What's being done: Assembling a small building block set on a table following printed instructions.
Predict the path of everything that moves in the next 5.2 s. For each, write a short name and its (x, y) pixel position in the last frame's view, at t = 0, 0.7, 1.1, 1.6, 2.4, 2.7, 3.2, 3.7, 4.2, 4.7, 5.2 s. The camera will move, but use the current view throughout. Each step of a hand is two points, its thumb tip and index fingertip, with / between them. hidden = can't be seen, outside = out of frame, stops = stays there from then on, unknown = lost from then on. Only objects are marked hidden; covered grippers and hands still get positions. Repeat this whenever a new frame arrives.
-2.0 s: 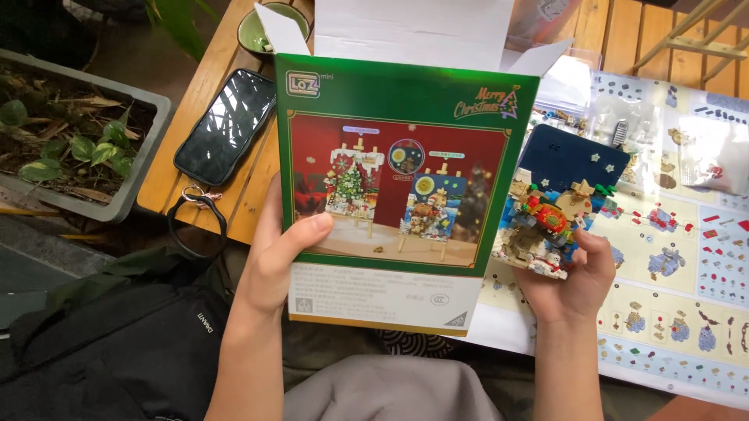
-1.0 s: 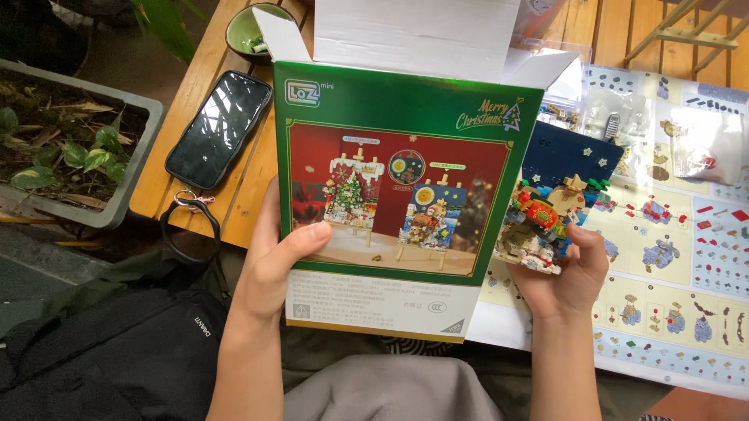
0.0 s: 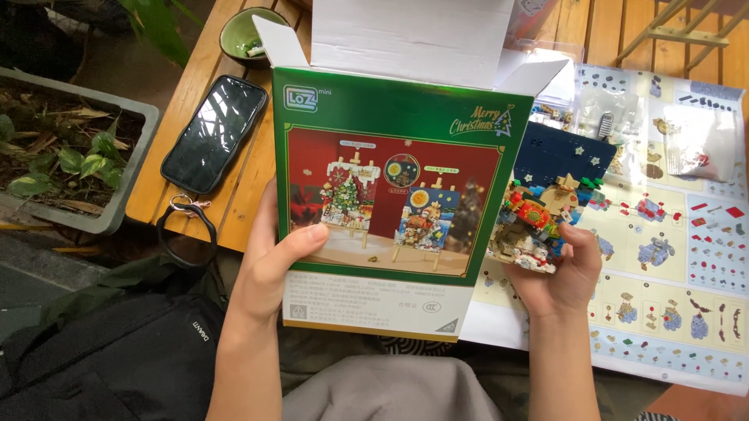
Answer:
green Christmas cardboard box: (387, 196) (379, 192) (381, 193) (293, 129) (333, 113) (339, 117) stops
blue building block scene panel: (550, 196) (538, 196) (536, 196) (530, 198) (512, 200) (486, 209) (466, 223) stops
red building block sleigh: (532, 214) (525, 213) (520, 214) (516, 215) (504, 217) (481, 226) (462, 238) stops
tan building block gift sack: (561, 195) (556, 196) (555, 196) (550, 197) (533, 195) (509, 200) (487, 213) (487, 210) stops
left hand: (325, 227)/(312, 163) (319, 223)/(302, 159) (319, 221)/(302, 161) (296, 203)/(217, 142) (330, 187)/(221, 142) (448, 236)/(416, 175) (433, 204)/(428, 196) (419, 216)/(435, 201) (432, 210)/(448, 200) (433, 205)/(449, 203) (429, 211)/(439, 206)
right hand: (561, 222)/(538, 186) (557, 226)/(535, 196) (554, 227)/(532, 197) (552, 227)/(527, 201) (549, 241)/(536, 209) (516, 231)/(507, 194) (477, 265)/(491, 222) (466, 246)/(466, 221) stops

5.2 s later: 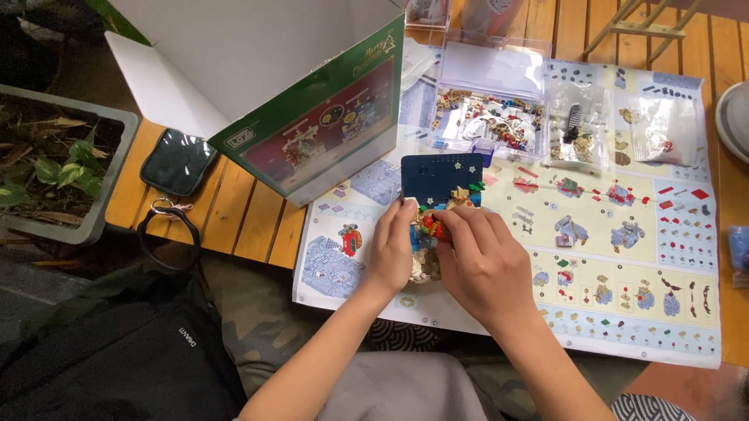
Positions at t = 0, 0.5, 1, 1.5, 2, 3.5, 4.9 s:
blue building block scene panel: (438, 215) (436, 213) (437, 213) (437, 212) (437, 212) (438, 206) (431, 201)
red building block sleigh: (432, 227) (432, 226) (434, 226) (434, 225) (434, 226) (558, 213) (558, 213)
left hand: (404, 204)/(416, 200) (409, 199)/(415, 195) (410, 201)/(420, 199) (408, 202)/(423, 203) (411, 200)/(421, 200) (413, 200)/(423, 184) (412, 196)/(422, 184)
right hand: (442, 234)/(440, 213) (445, 235)/(440, 213) (447, 235)/(441, 214) (448, 234)/(443, 212) (449, 233)/(442, 214) (456, 225)/(481, 195) (436, 204)/(465, 189)

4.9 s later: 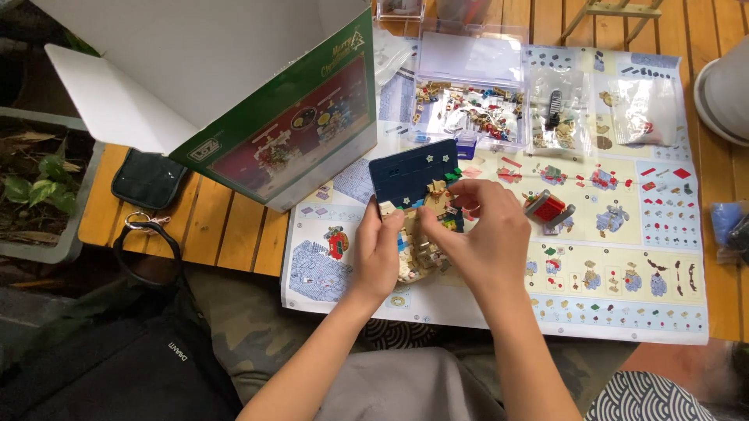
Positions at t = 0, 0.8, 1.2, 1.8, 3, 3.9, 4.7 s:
green Christmas cardboard box: (275, 119) (275, 119) (275, 119) (277, 122) (306, 196) (316, 208) (304, 205)
tan building block gift sack: (438, 199) (435, 196) (450, 189) (477, 196) (474, 196) (471, 196) (466, 192)
left hand: (399, 204)/(409, 189) (398, 207)/(406, 198) (405, 215)/(384, 220) (269, 180)/(152, 146) (235, 231)/(242, 184) (232, 253)/(229, 188) (225, 243)/(230, 191)
right hand: (425, 210)/(453, 192) (429, 205)/(452, 185) (439, 204)/(461, 184) (474, 204)/(480, 192) (471, 204)/(479, 194) (469, 205)/(476, 195) (463, 203)/(471, 193)

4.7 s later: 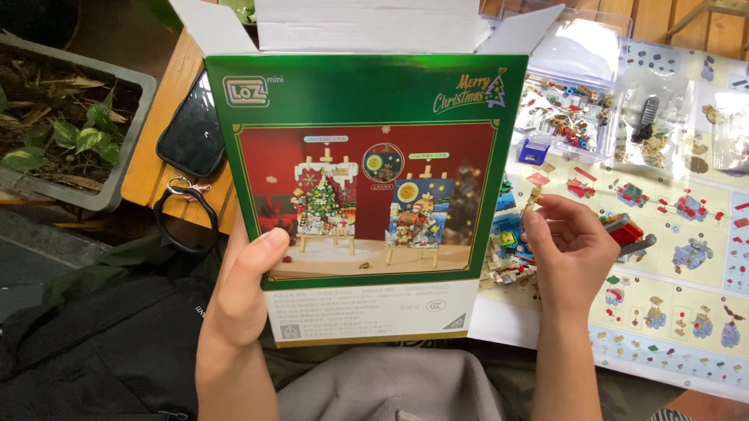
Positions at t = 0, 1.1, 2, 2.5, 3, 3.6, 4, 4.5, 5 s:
green Christmas cardboard box: (367, 196) (372, 198) (322, 184) (319, 185) (318, 178) (293, 138) (319, 135) (336, 145) (336, 145)
tan building block gift sack: (534, 199) (533, 199) (489, 214) (484, 211) (483, 213) (483, 212) (485, 213) (483, 214) (482, 207)
left hand: (280, 228)/(287, 169) (286, 229)/(291, 167) (246, 229)/(247, 166) (241, 224)/(245, 164) (255, 220)/(260, 157) (235, 205)/(229, 144) (311, 196)/(278, 132) (318, 316)/(278, 258) (477, 290)/(437, 234)
right hand: (529, 211)/(538, 200) (530, 210)/(540, 200) (482, 224)/(504, 206) (472, 219)/(501, 213) (503, 212)/(507, 206) (487, 224)/(504, 215) (492, 223)/(502, 219) (485, 214)/(512, 236) (493, 215)/(538, 189)

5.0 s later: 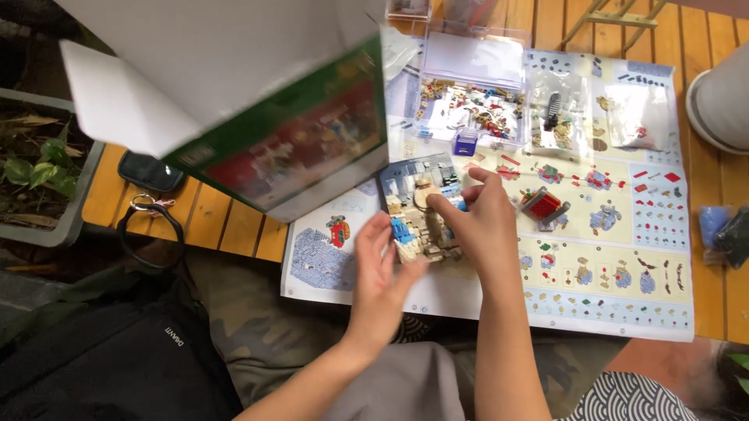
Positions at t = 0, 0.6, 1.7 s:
blue building block scene panel: (426, 209) (439, 216) (451, 170)
tan building block gift sack: (425, 194) (446, 200) (459, 154)
left hand: (423, 261)/(387, 219) (448, 224)/(411, 182) (453, 149)/(429, 94)
right hand: (433, 198)/(470, 175) (457, 206)/(491, 177) (467, 158)/(464, 147)

